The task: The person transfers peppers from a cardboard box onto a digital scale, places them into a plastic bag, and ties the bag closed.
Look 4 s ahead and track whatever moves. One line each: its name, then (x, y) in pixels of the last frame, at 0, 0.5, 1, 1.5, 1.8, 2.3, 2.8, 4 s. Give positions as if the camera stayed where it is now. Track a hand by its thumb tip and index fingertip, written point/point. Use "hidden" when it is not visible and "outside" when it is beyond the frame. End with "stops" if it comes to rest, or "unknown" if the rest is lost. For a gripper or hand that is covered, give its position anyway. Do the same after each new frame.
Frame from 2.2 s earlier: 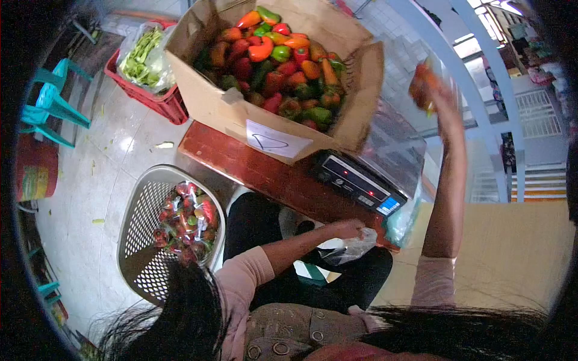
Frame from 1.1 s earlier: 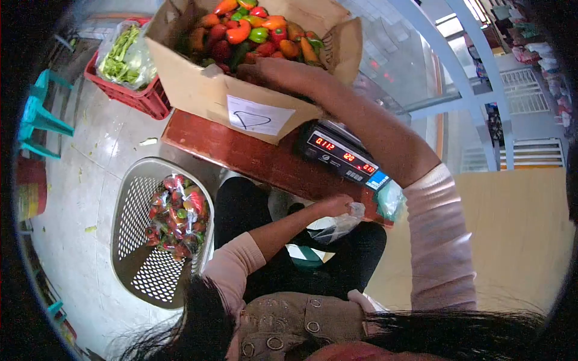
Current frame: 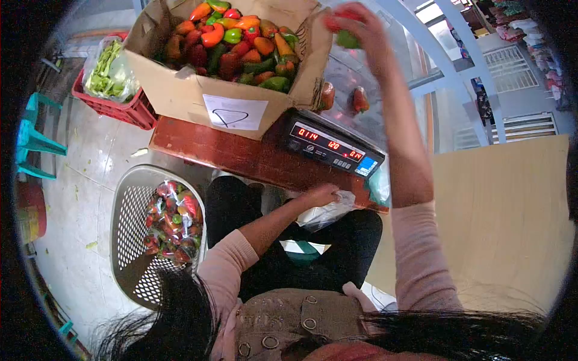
small bright red pepper: (346, 16) (346, 59) (345, 85) (345, 85) (345, 85) (345, 85) (344, 84) hidden
small green pepper: (348, 39) (371, 78) (382, 99) (373, 117) (377, 117) stops
clear plastic bag: (325, 211) (327, 214) (330, 215) (330, 215) (330, 215) (337, 216) (336, 203) (339, 191)
left hand: (338, 200)/(335, 198) (337, 204)/(334, 202) (339, 203)/(336, 201) (340, 202)/(336, 200) (340, 204)/(338, 200) (349, 206)/(344, 204) (348, 195)/(347, 190) (342, 179)/(341, 169)
right hand: (336, 21)/(333, 14) (344, 95)/(345, 84) (382, 84)/(377, 86) (368, 97)/(375, 90) (391, 139)/(398, 129) (397, 169)/(399, 163) (347, 79)/(356, 75) (323, 108)/(335, 91)

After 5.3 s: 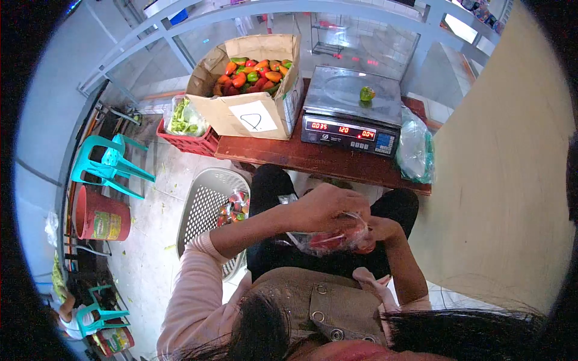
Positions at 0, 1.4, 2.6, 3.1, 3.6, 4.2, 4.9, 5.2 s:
large red-brown pepper: (325, 242) hidden hidden hidden (322, 189) hidden hidden (330, 218)
small bright red pepper: (361, 242) (350, 255) (366, 214) (354, 195) (340, 172) hidden hidden (350, 205)
small green pepper: (367, 94) (367, 94) (367, 94) (367, 94) (367, 94) (367, 93) (339, 113) (338, 190)
clear plastic bag: (325, 236) (339, 245) (343, 218) (345, 237) (341, 163) (321, 142) (330, 169) (337, 201)
left hand: (355, 227)/(361, 218) (340, 238)/(352, 232) (360, 202)/(362, 197) (349, 234)/(355, 226) (335, 145)/(337, 144) (328, 120)/(329, 119) (344, 142)/(350, 136) (342, 169)/(350, 164)
right hand: (358, 245)/(340, 227) (342, 230)/(331, 221) (361, 208)/(351, 200) (328, 236)/(317, 221) (367, 107)/(368, 104) (372, 97)/(375, 80) (352, 111)/(332, 112) (346, 175)/(337, 158)

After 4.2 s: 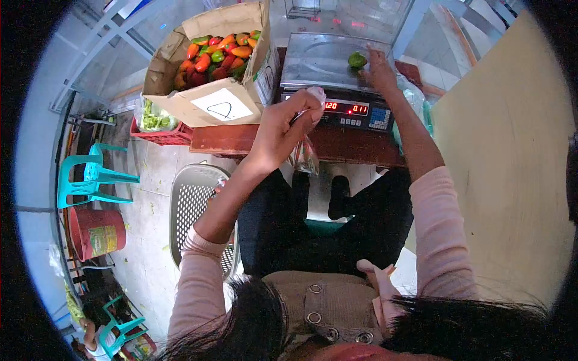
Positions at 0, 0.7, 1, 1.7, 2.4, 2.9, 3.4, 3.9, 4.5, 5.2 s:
large red-brown pepper: hidden hidden (327, 243) (316, 225) (329, 274) hidden hidden hidden (333, 182) (357, 336)
small bright red pepper: hidden hidden (350, 228) (357, 214) (374, 256) hidden hidden hidden hidden hidden
small green pepper: (357, 61) (328, 102) (334, 204) (351, 193) (354, 254) hidden hidden hidden (332, 140) (415, 291)
clear plastic bag: (307, 144) (322, 184) (334, 223) (330, 203) (350, 243) (312, 203) (294, 261) (298, 283) (329, 174) (380, 323)
left hand: (314, 112)/(315, 112) (339, 146)/(346, 138) (340, 194)/(349, 186) (329, 203)/(326, 163) (356, 216)/(355, 218) (307, 192)/(312, 180) (304, 262)/(304, 247) (291, 297)/(291, 289) (315, 143)/(305, 151) (406, 313)/(403, 304)
right hand: (363, 66)/(365, 47) (347, 102)/(318, 101) (343, 187)/(329, 163) (298, 183)/(300, 154) (335, 214)/(372, 184) (321, 198)/(315, 181) (346, 251)/(355, 242) (397, 293)/(396, 282) (313, 192)/(304, 182) (403, 254)/(374, 246)

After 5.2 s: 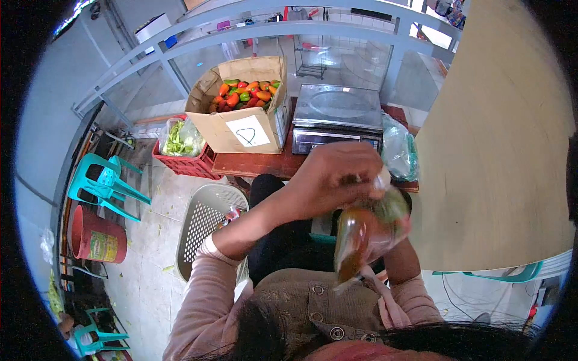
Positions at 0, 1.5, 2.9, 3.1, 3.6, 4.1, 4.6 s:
large red-brown pepper: (352, 248) (339, 142) hidden hidden hidden hidden hidden
small green pepper: (390, 206) hidden (343, 226) (321, 188) hidden hidden hidden
clear plastic bag: (368, 230) (335, 154) (339, 222) (331, 190) (291, 193) (279, 193) (269, 195)
left hand: (377, 192)/(371, 179) (325, 175)/(320, 169) (326, 192)/(322, 187) (309, 173)/(309, 174) (286, 183)/(286, 184) (275, 182)/(274, 183) (264, 185)/(266, 185)
right hand: (370, 171)/(352, 173) (337, 204)/(332, 210) (321, 184)/(317, 177) (316, 186)/(309, 196) (293, 181)/(299, 181) (280, 176)/(281, 183) (269, 184)/(271, 183)

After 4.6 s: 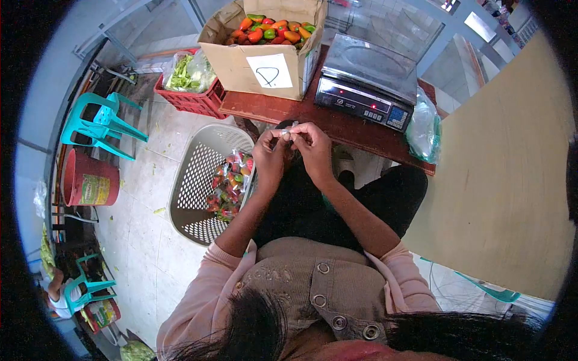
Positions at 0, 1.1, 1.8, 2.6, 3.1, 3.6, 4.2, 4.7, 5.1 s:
clear plastic bag: (290, 149) (285, 153) (286, 148) (290, 145) (289, 145) (285, 146) (301, 146) (304, 143) (301, 150)
left hand: (286, 136)/(287, 136) (282, 137)/(280, 130) (283, 138)/(276, 133) (284, 135)/(281, 133) (284, 131)/(280, 132) (284, 135)/(277, 131) (298, 137)/(300, 127) (296, 141)/(297, 135) (297, 141)/(298, 134)
right hand: (293, 136)/(295, 135) (288, 131)/(290, 128) (290, 131)/(291, 126) (289, 129)/(293, 124) (289, 129)/(293, 124) (285, 131)/(292, 127) (298, 130)/(304, 131) (307, 127)/(311, 131) (308, 140)/(309, 137)

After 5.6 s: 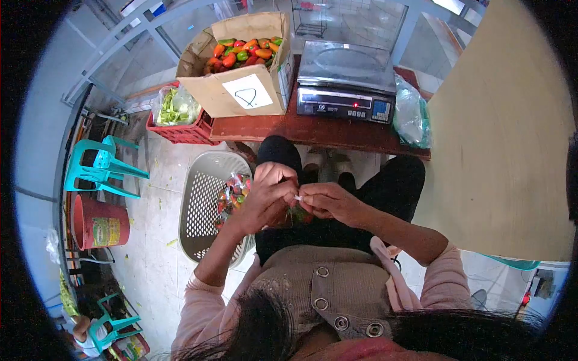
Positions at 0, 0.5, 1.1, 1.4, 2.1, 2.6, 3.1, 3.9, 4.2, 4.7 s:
small bright red pepper: hidden hidden (355, 158) (327, 146) hidden hidden hidden hidden hidden hidden
small green pepper: hidden hidden (334, 159) (305, 158) hidden hidden hidden hidden hidden hidden
clear plastic bag: (296, 210) (322, 197) (335, 172) (317, 168) (212, 205) hidden hidden hidden hidden hidden
clear plastic bag: hidden hidden hidden hidden hidden hidden (411, 108) (418, 107) (417, 99) (390, 116)
left hand: (292, 199)/(293, 192) (314, 197)/(318, 192) (309, 150)/(321, 146) (273, 151)/(285, 143) (215, 201)/(213, 204) (223, 169)/(219, 164) (283, 154)/(286, 150) (285, 153)/(287, 151) (292, 158)/(294, 155) (340, 170)/(330, 146)
right hand: (307, 198)/(307, 209) (336, 197)/(331, 208) (341, 171)/(330, 160) (316, 169)/(316, 154) (336, 174)/(334, 171) (376, 150)/(376, 148) (408, 129)/(413, 120) (432, 96)/(430, 101) (433, 72)/(430, 80) (384, 97)/(378, 99)

